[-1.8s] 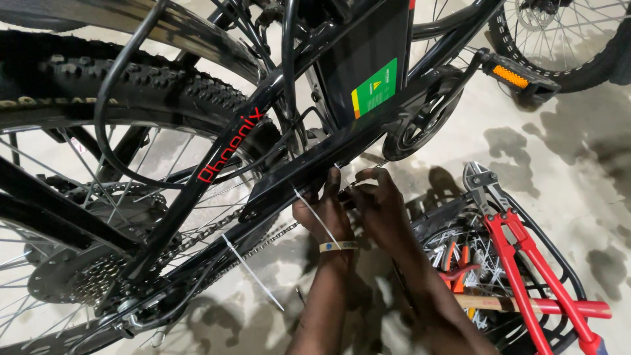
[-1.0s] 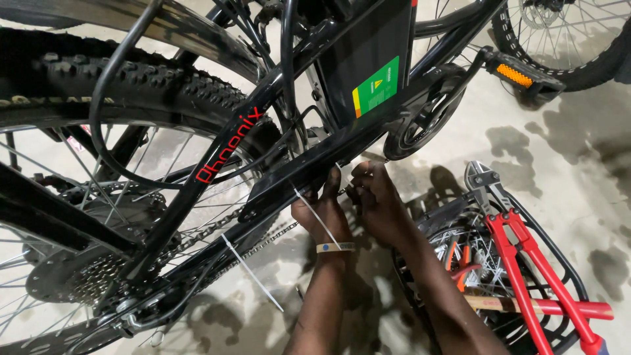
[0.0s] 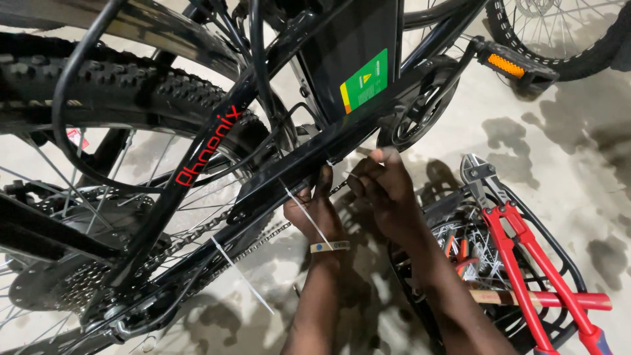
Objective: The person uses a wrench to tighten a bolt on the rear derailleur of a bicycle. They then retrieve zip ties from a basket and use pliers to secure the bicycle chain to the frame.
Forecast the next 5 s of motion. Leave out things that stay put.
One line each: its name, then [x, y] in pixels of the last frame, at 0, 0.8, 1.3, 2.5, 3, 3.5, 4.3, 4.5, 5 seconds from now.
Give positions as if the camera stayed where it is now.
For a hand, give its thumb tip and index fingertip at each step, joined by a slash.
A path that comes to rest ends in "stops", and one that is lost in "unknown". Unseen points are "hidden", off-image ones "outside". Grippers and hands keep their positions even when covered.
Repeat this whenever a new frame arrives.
white zip tie: [345, 173] [337, 168] [335, 169] [341, 168] [338, 170] [354, 171] [358, 185] stops
left hand: [325, 165]/[311, 163] [332, 176]/[319, 167] [330, 173]/[318, 168] [330, 178]/[318, 170] [329, 181]/[313, 166] [323, 183]/[317, 184] [377, 211]/[368, 208] [361, 212]/[353, 207] [360, 228]/[361, 222]
right hand: [367, 177]/[370, 158] [345, 175]/[344, 160] [348, 188]/[339, 160] [346, 183]/[350, 170] [353, 175]/[365, 169] [367, 181]/[369, 168] [457, 282]/[449, 251] [468, 289]/[460, 262] [489, 288]/[491, 263]

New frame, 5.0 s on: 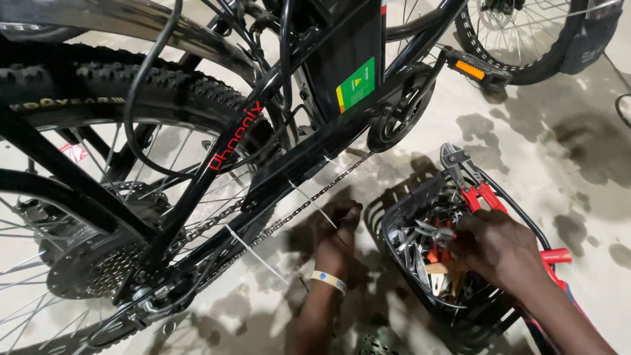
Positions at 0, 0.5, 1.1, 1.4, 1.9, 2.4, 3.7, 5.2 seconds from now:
snips with red and grey handles: [439, 233] [414, 203] [257, 217] [248, 222] [253, 227] [250, 227] [333, 165] [323, 176]
white zip tie: [256, 255] [256, 255] [256, 255] [238, 259] [225, 247] [221, 248] hidden hidden
left hand: [348, 211]/[350, 205] [384, 205]/[393, 192] [273, 255]/[277, 251] [212, 267]/[231, 272] [221, 259]/[230, 255] [221, 264]/[227, 257] [290, 234]/[292, 220] [304, 204]/[313, 207]
right hand: [462, 256]/[463, 235] [419, 221]/[427, 209] [292, 229]/[312, 216] [278, 237]/[297, 223] [267, 245]/[287, 223] [268, 238]/[260, 203] [341, 187]/[354, 169] [333, 195]/[337, 179]

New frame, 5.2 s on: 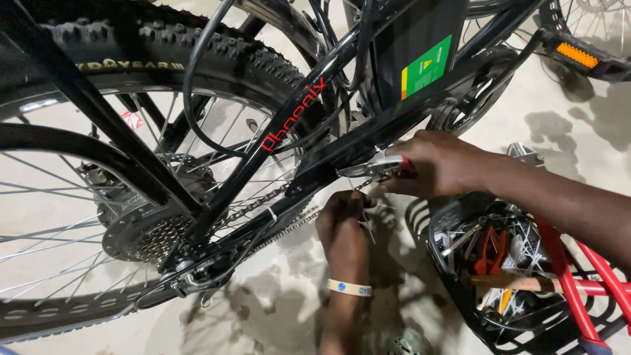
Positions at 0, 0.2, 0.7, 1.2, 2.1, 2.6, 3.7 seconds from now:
snips with red and grey handles: [385, 168] [433, 157] [427, 151] [417, 140] [437, 170] [486, 200] [456, 258]
white zip tie: [401, 179] [401, 179] [408, 165] [405, 173] [403, 182] hidden hidden
white zip tie: [356, 195] [390, 205] hidden hidden hidden hidden hidden
left hand: [360, 195]/[370, 200] [386, 204]/[395, 211] [412, 164]/[422, 171] [402, 170]/[413, 179] [403, 199]/[408, 207] [396, 210]/[390, 211] [437, 255]/[426, 248]
right hand: [392, 189]/[397, 172] [433, 183]/[438, 177] [442, 169]/[459, 162] [431, 153]/[459, 138] [446, 188]/[455, 168] [478, 213]/[495, 221] [459, 235]/[484, 210]

